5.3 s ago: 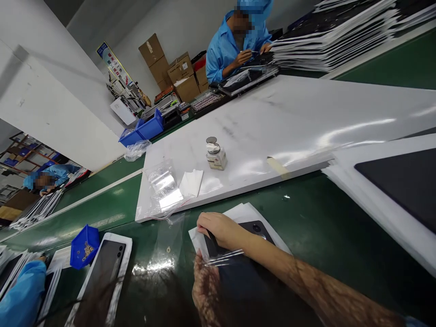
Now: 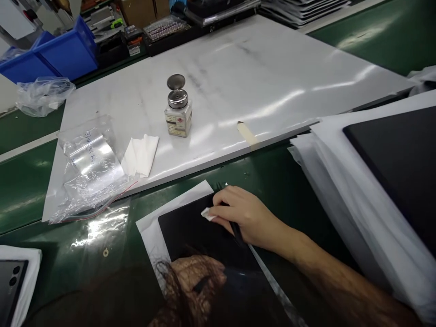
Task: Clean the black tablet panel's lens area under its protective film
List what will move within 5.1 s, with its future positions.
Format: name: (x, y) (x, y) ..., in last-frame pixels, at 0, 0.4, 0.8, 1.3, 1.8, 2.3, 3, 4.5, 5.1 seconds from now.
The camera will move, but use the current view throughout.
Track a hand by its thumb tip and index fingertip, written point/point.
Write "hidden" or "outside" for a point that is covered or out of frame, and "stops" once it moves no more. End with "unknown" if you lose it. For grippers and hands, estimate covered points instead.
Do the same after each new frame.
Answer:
small white cleaning wipe: (208, 214) (226, 187) (217, 213) (221, 186) (180, 97) (182, 93) stops
black tweezers: (234, 227) (256, 205) (246, 224) (240, 199) (192, 97) (255, 239) (261, 248) (272, 207) (258, 237)
clear plastic film sheet: hidden (239, 282) (238, 288) (233, 285) (203, 258) (210, 272) stops
right hand: (216, 207)/(212, 215) (231, 186)/(225, 190) (220, 205)/(219, 213) (217, 184)/(218, 193) (175, 82)/(175, 86) (220, 246)/(231, 240) (215, 252)/(232, 262) (234, 205)/(243, 207) (223, 250)/(236, 252)

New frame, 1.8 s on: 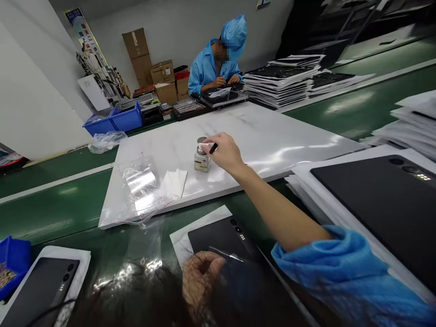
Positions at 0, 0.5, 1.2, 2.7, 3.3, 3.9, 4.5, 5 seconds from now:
black tweezers: (213, 148) (267, 241) (273, 249) (278, 222) (271, 243) (275, 229) (278, 232) (267, 256)
clear plastic film sheet: (230, 265) (237, 278) (238, 281) (241, 281) (239, 282) (241, 282) (241, 283) (241, 279)
left hand: (221, 257)/(223, 262) (225, 263)/(227, 269) (226, 266)/(230, 272) (224, 267)/(226, 272) stops
right hand: (203, 140)/(203, 141) (242, 244)/(251, 249) (239, 253)/(253, 263) (250, 220)/(258, 226) (245, 254)/(256, 258) (245, 222)/(257, 230) (250, 222)/(258, 230) (259, 241)/(233, 233)

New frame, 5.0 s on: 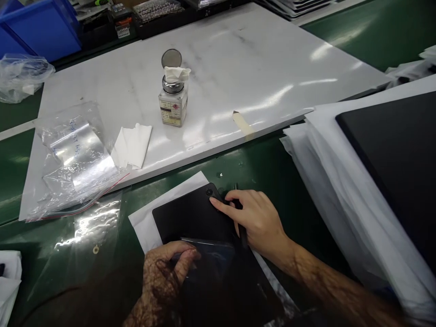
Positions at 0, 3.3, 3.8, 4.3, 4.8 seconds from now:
black tweezers: (240, 221) (260, 189) (271, 179) (264, 183) (256, 184)
right hand: (234, 205)/(207, 200) (229, 194)/(245, 197) (231, 183)/(251, 186) (234, 187)/(251, 190) (224, 187)/(242, 188)

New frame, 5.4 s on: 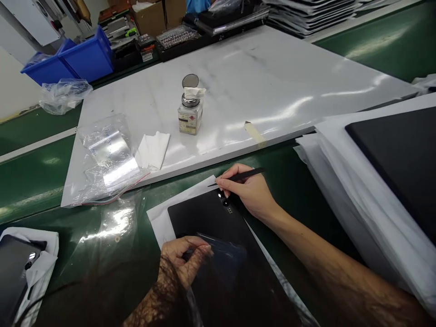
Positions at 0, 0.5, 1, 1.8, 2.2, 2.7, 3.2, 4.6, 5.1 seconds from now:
small white cleaning wipe: (194, 93) (194, 93) (196, 96) (229, 199) (208, 92) (194, 93) stops
black tweezers: (238, 177) (248, 159) (210, 103) (252, 214) (233, 108) (242, 167) (267, 217) (267, 223) (277, 201)
clear plastic film sheet: (223, 257) (220, 252) (218, 248) (219, 253) (214, 246) (219, 255) (219, 258) (219, 260) (221, 256)
left hand: (206, 245)/(209, 250) (207, 245)/(211, 252) (208, 241)/(210, 246) (207, 245)/(209, 251) (205, 240)/(206, 247) (201, 238)/(202, 243) (202, 243)/(202, 245) stops
right hand: (209, 180)/(225, 181) (224, 147)/(224, 153) (194, 96)/(195, 97) (226, 194)/(233, 205) (206, 93)/(208, 102) (240, 135)/(213, 155) (238, 230)/(252, 229) (238, 234)/(253, 236) (245, 201)/(260, 206)

